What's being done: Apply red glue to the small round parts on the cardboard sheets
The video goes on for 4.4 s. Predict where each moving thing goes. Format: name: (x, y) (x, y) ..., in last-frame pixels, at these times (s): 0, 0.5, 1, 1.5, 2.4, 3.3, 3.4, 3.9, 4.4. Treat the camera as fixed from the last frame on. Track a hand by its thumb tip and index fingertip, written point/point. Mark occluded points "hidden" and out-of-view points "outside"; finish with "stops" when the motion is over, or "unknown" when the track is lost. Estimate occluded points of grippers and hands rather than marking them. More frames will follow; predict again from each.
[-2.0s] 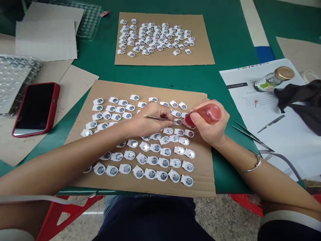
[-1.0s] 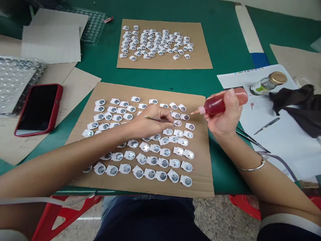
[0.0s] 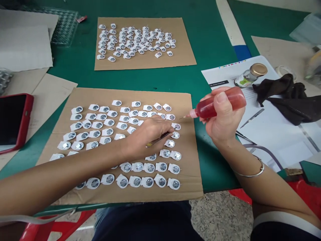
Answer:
red glue squeeze bottle: (217, 105) (204, 110) (197, 113) (197, 113) (198, 110) (203, 112) (203, 113) (204, 115) (203, 115)
thin metal pick tool with yellow end: (160, 138) (168, 159) (169, 161) (169, 161) (168, 159) (164, 151) (164, 150) (163, 148) (163, 144)
left hand: (169, 135)/(173, 138) (175, 140)/(172, 146) (176, 143)/(173, 147) (175, 142)/(172, 147) (175, 141)/(172, 147) (171, 138)/(168, 145) (170, 139)/(168, 145) (166, 140)/(169, 145) (169, 137)/(173, 142)
right hand: (218, 94)/(215, 95) (191, 109)/(198, 105) (181, 115)/(190, 110) (181, 115)/(191, 109) (182, 110)/(193, 107) (185, 113)/(196, 109) (185, 114)/(196, 110) (186, 116)/(197, 112) (185, 117)/(196, 113)

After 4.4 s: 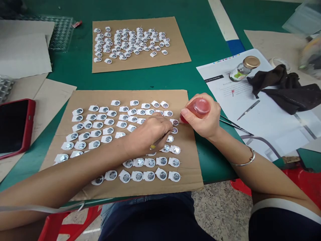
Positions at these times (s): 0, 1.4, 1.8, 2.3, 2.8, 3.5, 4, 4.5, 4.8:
red glue squeeze bottle: (197, 108) (195, 111) (195, 111) (212, 103) (200, 110) hidden hidden (188, 116) (182, 119)
thin metal pick tool with yellow end: (161, 139) (157, 127) (157, 127) (145, 118) (146, 145) (157, 151) (162, 157) (155, 169) (157, 174)
left hand: (166, 132)/(170, 136) (167, 127)/(170, 129) (167, 127)/(169, 130) (164, 122)/(163, 121) (157, 141)/(160, 142) (156, 154)/(158, 156) (159, 157)/(165, 152) (161, 149)/(159, 152) (163, 150)/(162, 153)
right hand: (180, 112)/(191, 107) (179, 112)/(188, 108) (178, 113)/(188, 107) (215, 89)/(207, 100) (195, 103)/(195, 103) unknown

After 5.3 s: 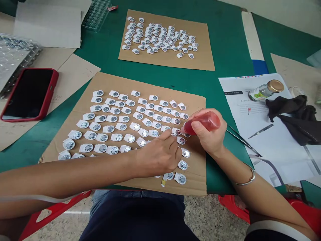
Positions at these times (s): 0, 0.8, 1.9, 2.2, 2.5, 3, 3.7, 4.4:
red glue squeeze bottle: (202, 123) (203, 121) (208, 124) (208, 126) stops
thin metal pick tool with yellow end: (168, 170) (168, 169) (166, 146) (166, 146) (165, 145) (165, 145) (163, 142) (163, 139)
left hand: (177, 148)/(174, 151) (178, 148)/(173, 152) (175, 141)/(175, 146) (172, 140)/(176, 145) (170, 140)/(176, 145) (170, 140)/(175, 146) (172, 139)/(171, 144) (170, 137)/(170, 143)
right hand: (191, 124)/(196, 118) (191, 121)/(198, 116) (190, 125)/(200, 119) (189, 129)/(200, 122) (190, 130)/(200, 122) stops

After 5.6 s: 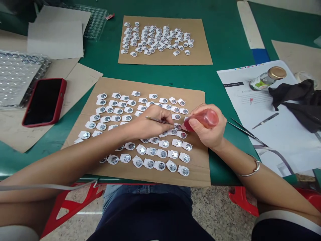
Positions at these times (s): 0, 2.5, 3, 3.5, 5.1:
red glue squeeze bottle: (203, 120) hidden (252, 95) (252, 98) (214, 113)
thin metal pick tool with yellow end: (160, 120) hidden (172, 130) (176, 139) (182, 161)

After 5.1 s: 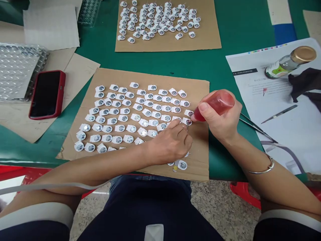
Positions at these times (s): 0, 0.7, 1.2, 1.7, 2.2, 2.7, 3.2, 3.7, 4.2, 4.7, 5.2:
red glue squeeze bottle: (215, 106) (212, 105) (213, 104) (216, 103) (216, 105) (243, 99) (233, 133) (226, 131) (223, 130) stops
thin metal pick tool with yellow end: (179, 155) (179, 155) (179, 155) (178, 152) (178, 141) (175, 129) (173, 123) (173, 126) stops
left hand: (187, 137)/(183, 142) (186, 136)/(183, 141) (187, 137)/(183, 142) (184, 135)/(182, 142) (179, 134)/(182, 138) (182, 129)/(186, 132) stops
right hand: (199, 107)/(205, 105) (197, 106)/(202, 104) (198, 105)/(203, 102) (198, 103)/(206, 101) (197, 106)/(206, 103) (230, 92)/(230, 92) (224, 129)/(234, 123) (214, 127)/(223, 123) (212, 125)/(221, 122) (211, 125)/(220, 121) (209, 128)/(219, 124)

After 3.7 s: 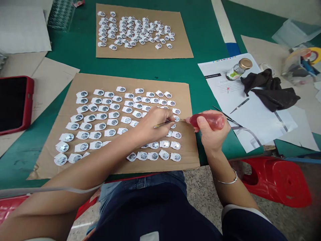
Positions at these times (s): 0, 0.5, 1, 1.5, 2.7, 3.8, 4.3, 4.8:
red glue squeeze bottle: (207, 121) (205, 120) (204, 120) (204, 122) (203, 122) (237, 77) (229, 84) (228, 84)
thin metal pick tool with yellow end: (164, 123) (164, 124) (164, 124) (164, 124) (161, 120) (163, 125) (156, 122) (153, 111)
left hand: (172, 123)/(175, 125) (172, 123)/(174, 125) (172, 123)/(174, 126) (172, 123)/(174, 126) (172, 121)/(173, 124) (171, 122)/(174, 125) (165, 114)/(168, 116) (164, 107)/(165, 108)
right hand: (198, 119)/(203, 115) (196, 118)/(202, 115) (196, 118)/(201, 114) (194, 120)/(201, 117) (193, 121)/(199, 117) (240, 67)/(226, 74) (234, 75)/(226, 75) (238, 71)/(224, 78)

